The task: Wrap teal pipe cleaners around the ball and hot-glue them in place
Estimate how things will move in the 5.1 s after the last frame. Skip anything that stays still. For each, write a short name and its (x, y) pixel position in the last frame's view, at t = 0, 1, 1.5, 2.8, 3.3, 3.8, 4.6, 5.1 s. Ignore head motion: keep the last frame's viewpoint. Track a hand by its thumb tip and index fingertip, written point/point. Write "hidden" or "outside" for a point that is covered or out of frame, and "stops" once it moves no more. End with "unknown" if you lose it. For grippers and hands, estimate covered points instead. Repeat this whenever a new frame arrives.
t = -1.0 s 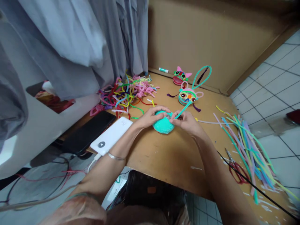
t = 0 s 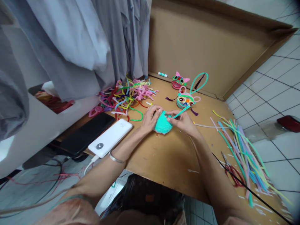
left hand: (161, 110)/(162, 112) (158, 114)/(162, 118) (161, 117)/(164, 116) (164, 127)/(166, 116) (166, 122)/(166, 117) (165, 122)/(165, 117) stops
right hand: (166, 120)/(164, 117) (163, 120)/(165, 115) (165, 119)/(166, 115) (168, 112)/(174, 116) (167, 111)/(173, 116) (166, 111)/(172, 117) (166, 115)/(171, 118) (165, 115)/(171, 118)

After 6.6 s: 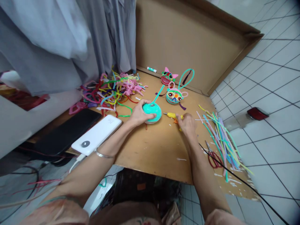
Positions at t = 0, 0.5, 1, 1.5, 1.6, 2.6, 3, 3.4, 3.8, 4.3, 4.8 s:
teal pipe-cleaner-wrapped ball: (152, 113) (152, 113) (154, 118) (154, 120) stops
yellow hot glue gun: (176, 117) (180, 113) (180, 106) (177, 106) stops
left hand: (155, 116)/(150, 105) (155, 115)/(150, 105) (155, 122)/(154, 109) (155, 123)/(154, 111) (155, 124)/(154, 111) (154, 125)/(155, 112) (154, 125)/(155, 112) (155, 127)/(156, 113) stops
right hand: (177, 114)/(181, 117) (178, 117)/(183, 117) (178, 112)/(183, 109) (176, 113)/(180, 109) (176, 113)/(180, 109) (176, 114)/(179, 111) (177, 114)/(181, 112) (176, 114)/(180, 112) (176, 115)/(181, 113) stops

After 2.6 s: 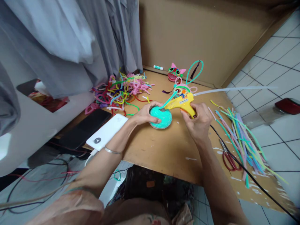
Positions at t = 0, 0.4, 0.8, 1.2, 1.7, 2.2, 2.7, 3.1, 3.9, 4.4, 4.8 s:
yellow hot glue gun: (184, 103) (185, 103) (184, 102) (185, 102) (185, 103) (185, 104) (185, 103) (185, 103) (186, 104) (185, 104) (191, 106)
right hand: (183, 110)/(186, 107) (184, 110)/(189, 108) (183, 110)/(187, 108) (184, 111)/(188, 109) (184, 111)/(188, 109) (184, 112)/(189, 110) (184, 111)/(189, 109) (184, 111)/(189, 109) (185, 112)/(190, 110) (185, 112)/(190, 109) (189, 110)/(193, 111)

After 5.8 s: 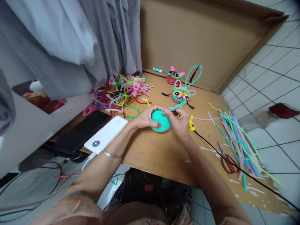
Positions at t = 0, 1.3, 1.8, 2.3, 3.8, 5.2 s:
left hand: (160, 126)/(164, 113) (162, 115)/(164, 114) (160, 117)/(163, 115) (161, 116)/(163, 114) (161, 116)/(162, 113) (170, 128)/(168, 111)

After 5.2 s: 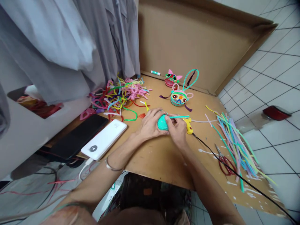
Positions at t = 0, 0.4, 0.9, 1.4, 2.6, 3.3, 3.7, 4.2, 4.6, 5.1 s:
teal pipe-cleaner-wrapped ball: (162, 123) (161, 119) (157, 119) (157, 120) stops
yellow hot glue gun: (188, 122) (188, 122) (184, 120) (188, 115) (179, 108) stops
left hand: (169, 132)/(166, 115) (164, 128)/(162, 111) (159, 127)/(157, 110) (157, 125)/(158, 111) (157, 126)/(160, 113) (157, 127)/(160, 113) (157, 127)/(161, 113) (157, 127)/(162, 114) (157, 128)/(161, 117) (157, 128)/(162, 114)
right hand: (166, 117)/(165, 117) (173, 117)/(172, 113) (180, 120)/(188, 124) (185, 118)/(189, 120) (178, 115)/(182, 111) (178, 115)/(181, 111) (179, 116)/(182, 112) stops

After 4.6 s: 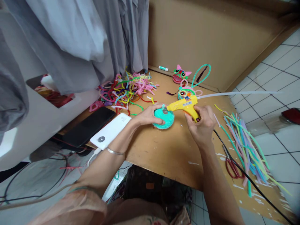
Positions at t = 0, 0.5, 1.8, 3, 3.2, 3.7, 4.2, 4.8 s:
yellow hot glue gun: (187, 105) (188, 105) (189, 105) (190, 105) (189, 105) (194, 113) (196, 124) (196, 124)
right hand: (187, 113)/(190, 110) (188, 114)/(192, 110) (189, 114)/(192, 111) (189, 114)/(193, 111) (188, 114)/(192, 111) (192, 116)/(196, 117) (178, 115)/(184, 106) (171, 109)/(172, 112)

